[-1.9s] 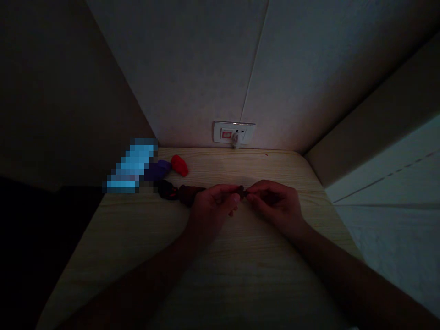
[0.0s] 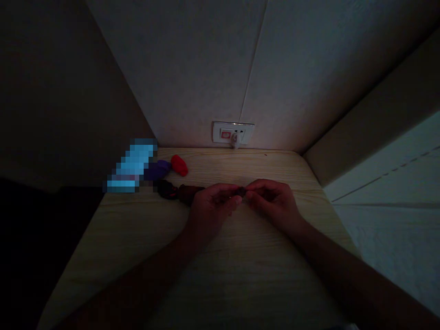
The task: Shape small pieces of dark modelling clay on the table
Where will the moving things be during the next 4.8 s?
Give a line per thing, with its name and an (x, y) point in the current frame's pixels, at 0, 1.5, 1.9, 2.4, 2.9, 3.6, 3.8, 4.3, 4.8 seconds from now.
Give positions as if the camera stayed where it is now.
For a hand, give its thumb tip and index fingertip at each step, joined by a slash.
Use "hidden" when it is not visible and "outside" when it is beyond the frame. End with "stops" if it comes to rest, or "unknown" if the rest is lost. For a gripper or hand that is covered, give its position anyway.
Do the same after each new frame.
left hand: (242, 197)/(240, 190) (242, 194)/(239, 193) (245, 197)/(237, 181) (243, 196)/(239, 185) (242, 193)/(237, 184) stops

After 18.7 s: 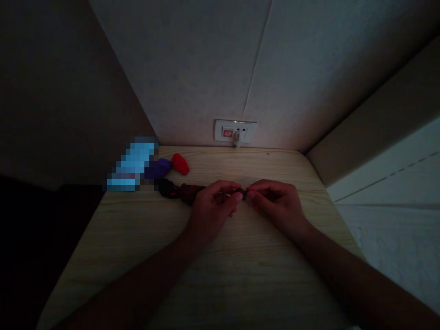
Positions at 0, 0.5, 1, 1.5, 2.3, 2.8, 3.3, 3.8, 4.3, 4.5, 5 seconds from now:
small brown clay piece: (243, 194) (243, 191) (243, 193) (243, 191) (244, 191) (239, 197) (236, 204) stops
left hand: (243, 194)/(240, 189) (243, 190)/(236, 191) (246, 192)/(236, 194) (246, 193)/(235, 194) (245, 194)/(239, 194) (233, 187)/(228, 188) (229, 187)/(227, 187) (228, 187)/(226, 187) (231, 188)/(228, 189) (237, 195)/(235, 199) (184, 164)/(191, 165)
right hand: (246, 195)/(247, 194) (246, 197)/(248, 193) (247, 198)/(247, 194) (244, 203)/(247, 188) (241, 203)/(244, 190) (241, 204)/(240, 201) (239, 211)/(238, 212) (239, 208)/(236, 200) (241, 202)/(238, 196) (242, 198)/(239, 194) (243, 194)/(240, 193)

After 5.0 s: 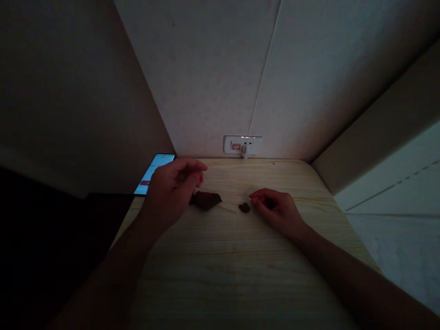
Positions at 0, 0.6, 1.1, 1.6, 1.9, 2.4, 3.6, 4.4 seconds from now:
black clay lump: (192, 199) (188, 196) (181, 180) (247, 193) (243, 197) (238, 203) (244, 195) (248, 210)
large brown clay lump: (207, 201) (207, 201) (186, 212) stops
left hand: (202, 175)/(207, 175) (181, 197)/(189, 194) (196, 186)/(192, 179) (244, 191)/(243, 183) (243, 199)/(238, 186) (246, 209)/(243, 193) (245, 201)/(239, 189) (243, 198)/(247, 207)
right hand: (251, 201)/(249, 200) (252, 201)/(249, 202) (252, 200)/(249, 201) (256, 204)/(256, 188) (255, 204)/(252, 196) (255, 206)/(251, 202) (255, 206)/(256, 192) (253, 211)/(250, 209)

